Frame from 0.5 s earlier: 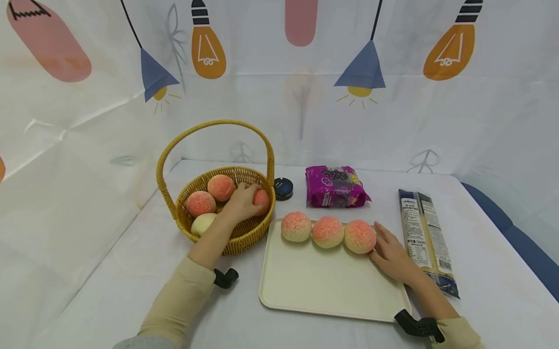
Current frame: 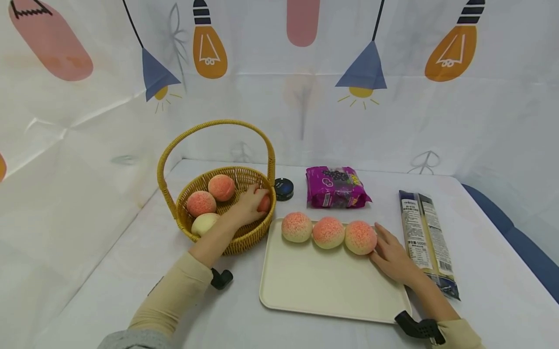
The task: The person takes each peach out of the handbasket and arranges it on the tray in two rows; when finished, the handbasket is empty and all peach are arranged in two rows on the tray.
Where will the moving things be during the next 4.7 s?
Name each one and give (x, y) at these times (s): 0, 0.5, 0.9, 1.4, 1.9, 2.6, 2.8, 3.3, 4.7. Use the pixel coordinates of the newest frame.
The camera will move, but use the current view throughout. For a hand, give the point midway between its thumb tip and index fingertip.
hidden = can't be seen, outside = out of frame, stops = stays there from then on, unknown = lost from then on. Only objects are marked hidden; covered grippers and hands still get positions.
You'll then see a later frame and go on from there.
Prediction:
pink and cream peach: (261, 202) (261, 202) (259, 202) (258, 198) (257, 187) (280, 184) (295, 190) (329, 204) (378, 262)
left hand: (267, 203) (266, 205) (265, 206) (264, 199) (265, 190) (290, 189) (307, 197) (340, 215) (389, 278)

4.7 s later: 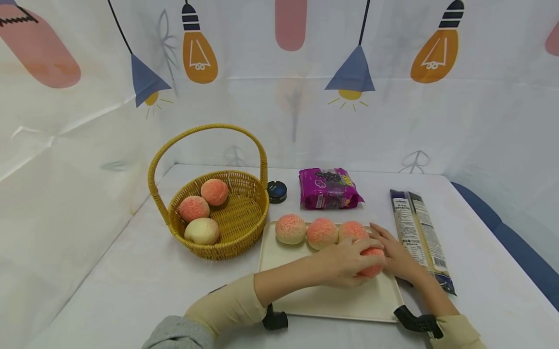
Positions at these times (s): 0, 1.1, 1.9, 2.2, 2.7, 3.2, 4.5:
pink and cream peach: (370, 261) (371, 275) (377, 277) stops
left hand: (382, 276) (384, 288) (389, 288) (390, 292) (385, 284) (367, 260) (307, 218)

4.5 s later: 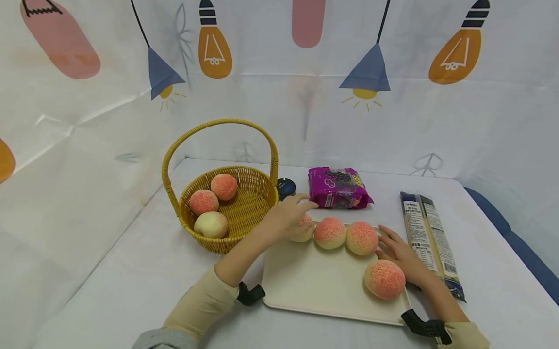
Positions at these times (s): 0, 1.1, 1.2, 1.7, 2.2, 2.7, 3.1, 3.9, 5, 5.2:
pink and cream peach: (211, 225) (211, 225) (211, 225) (211, 225) (216, 227) (218, 226) (220, 225) (226, 214) (246, 200) (251, 199)
left hand: (317, 217) (254, 206) (249, 208) (233, 216) (227, 229) (224, 236) (226, 235) (235, 219) (256, 204) (261, 203)

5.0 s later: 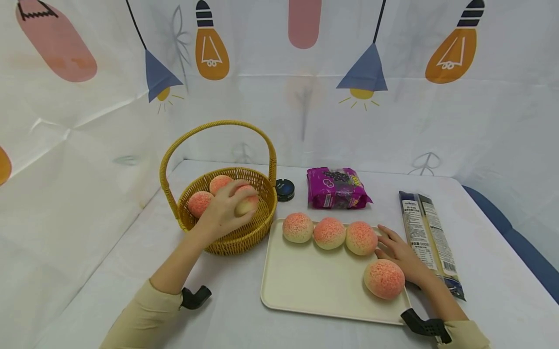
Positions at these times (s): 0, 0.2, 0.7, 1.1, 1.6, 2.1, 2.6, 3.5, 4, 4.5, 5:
pink and cream peach: (245, 201) (249, 200) (265, 204) (278, 208) (302, 216) (320, 224) (336, 242) (351, 266) (352, 276) stops
left hand: (255, 205) (259, 205) (275, 208) (288, 213) (313, 224) (332, 234) (347, 253) (361, 281) (363, 292) stops

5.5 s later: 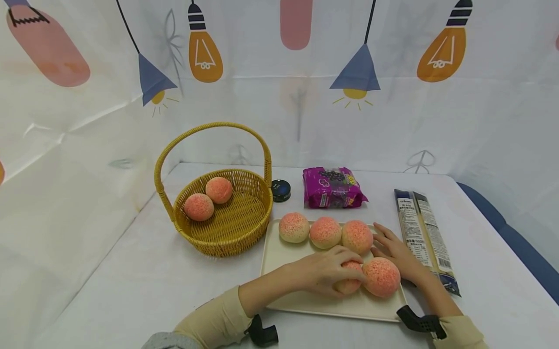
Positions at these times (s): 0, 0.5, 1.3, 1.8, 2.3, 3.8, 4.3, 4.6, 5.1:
left hand: (358, 292) (358, 292) (359, 290) (343, 271) (286, 231) (210, 207) stops

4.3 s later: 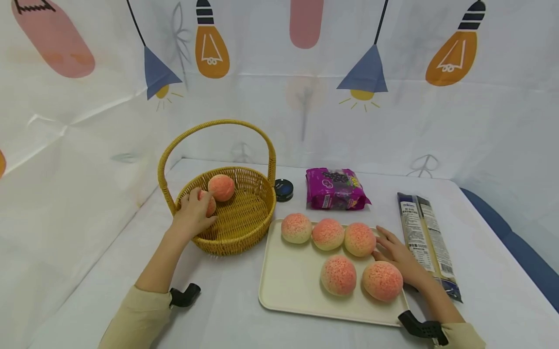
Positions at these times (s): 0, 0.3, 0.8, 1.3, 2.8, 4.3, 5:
pink and cream peach: (204, 204) (203, 203) (207, 204) (210, 202) (218, 200) (249, 202) (275, 224)
left hand: (212, 206) (211, 206) (212, 206) (215, 201) (225, 203) (255, 206) (283, 231)

